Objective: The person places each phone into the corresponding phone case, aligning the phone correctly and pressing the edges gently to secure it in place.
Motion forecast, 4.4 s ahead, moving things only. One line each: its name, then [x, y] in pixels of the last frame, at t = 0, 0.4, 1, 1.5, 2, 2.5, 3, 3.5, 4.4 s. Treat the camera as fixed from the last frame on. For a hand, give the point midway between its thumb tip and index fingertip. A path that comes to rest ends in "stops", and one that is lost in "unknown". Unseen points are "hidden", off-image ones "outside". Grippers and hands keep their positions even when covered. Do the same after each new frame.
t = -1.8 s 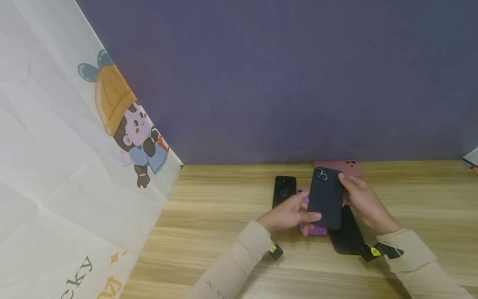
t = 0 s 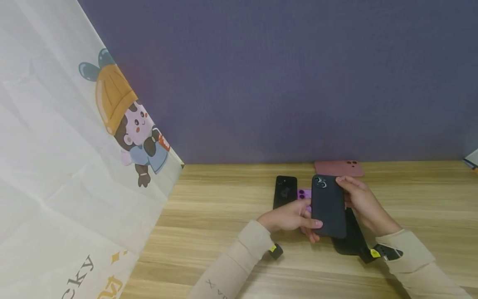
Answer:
phone in a black case with diagonal camera lenses: [329, 207] [329, 207] [328, 208] [325, 210] [319, 213] [316, 216] stops
left hand: [327, 218] [327, 219] [328, 220] [322, 210] [310, 194] stops
right hand: [340, 183] [340, 184] [340, 184] [335, 186] [329, 190] [325, 193] stops

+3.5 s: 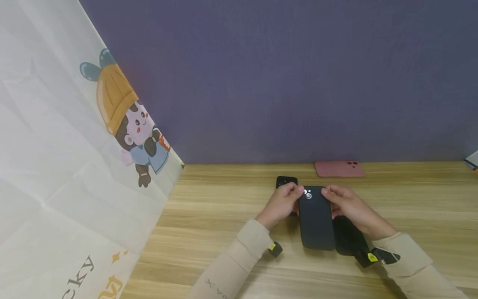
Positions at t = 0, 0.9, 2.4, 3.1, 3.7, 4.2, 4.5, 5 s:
phone in a black case with diagonal camera lenses: [316, 217] [316, 217] [310, 209] [310, 207] [313, 201] stops
left hand: [307, 194] [307, 194] [298, 186] [298, 186] [305, 190] [311, 199] stops

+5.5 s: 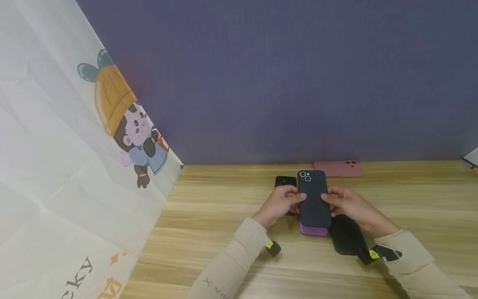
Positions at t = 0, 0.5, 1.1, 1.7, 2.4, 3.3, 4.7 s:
phone in a black case with diagonal camera lenses: [314, 199] [315, 197] [329, 192] [358, 189] [369, 197] [363, 200] [362, 201]
left hand: [308, 199] [309, 199] [307, 195] [303, 192] [302, 193] [298, 199] [297, 205]
right hand: [326, 200] [326, 198] [340, 192] [370, 183] [384, 192] [376, 202] [365, 204]

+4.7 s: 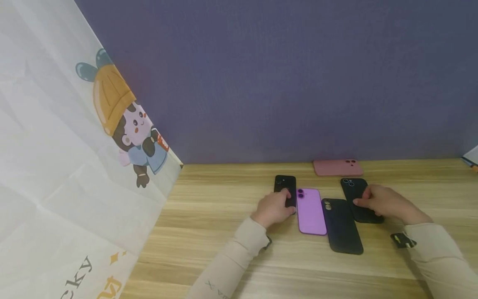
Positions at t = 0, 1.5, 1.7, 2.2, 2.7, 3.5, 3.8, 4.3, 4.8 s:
black phone: [285, 194] [281, 194] [280, 194] [277, 194] stops
black phone case with vertical camera cutout: [342, 225] [335, 223] [333, 220] [332, 217] [331, 216] [330, 214] [331, 214] [331, 214] [335, 210]
left hand: [296, 204] [290, 201] [287, 198] [284, 196] [282, 196] [280, 195] [276, 191] [276, 196] [273, 198]
right hand: [364, 203] [338, 212] [335, 210] [334, 211] [334, 211] [338, 205] [341, 205] [340, 210] [348, 205]

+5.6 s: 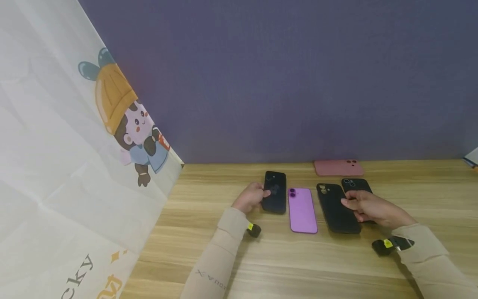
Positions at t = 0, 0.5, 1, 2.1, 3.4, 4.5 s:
black phone: [274, 193] [276, 190] [284, 189] [293, 195] [295, 195] [300, 195]
black phone case with vertical camera cutout: [338, 208] [338, 207] [339, 207] [335, 202] [332, 201] [330, 200]
left hand: [272, 195] [275, 193] [281, 193] [292, 198] [293, 196] [298, 196]
right hand: [348, 203] [349, 196] [349, 196] [347, 196] stops

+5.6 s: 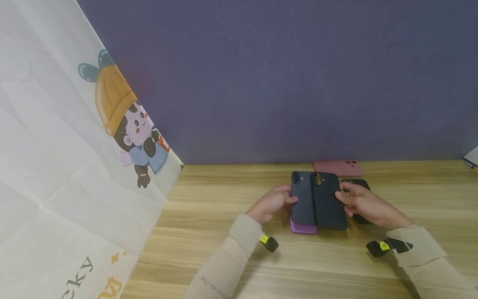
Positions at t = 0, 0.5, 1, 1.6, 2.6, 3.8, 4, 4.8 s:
black phone: [305, 198] [307, 199] [310, 199] [310, 200] [312, 202] stops
black phone case with vertical camera cutout: [329, 201] [328, 200] [328, 201] [326, 201] [323, 202] [319, 203] stops
left hand: [303, 199] [306, 200] [308, 202] [309, 202] [311, 203] stops
right hand: [344, 195] [344, 196] [342, 197] [341, 197] [336, 198] [330, 198] stops

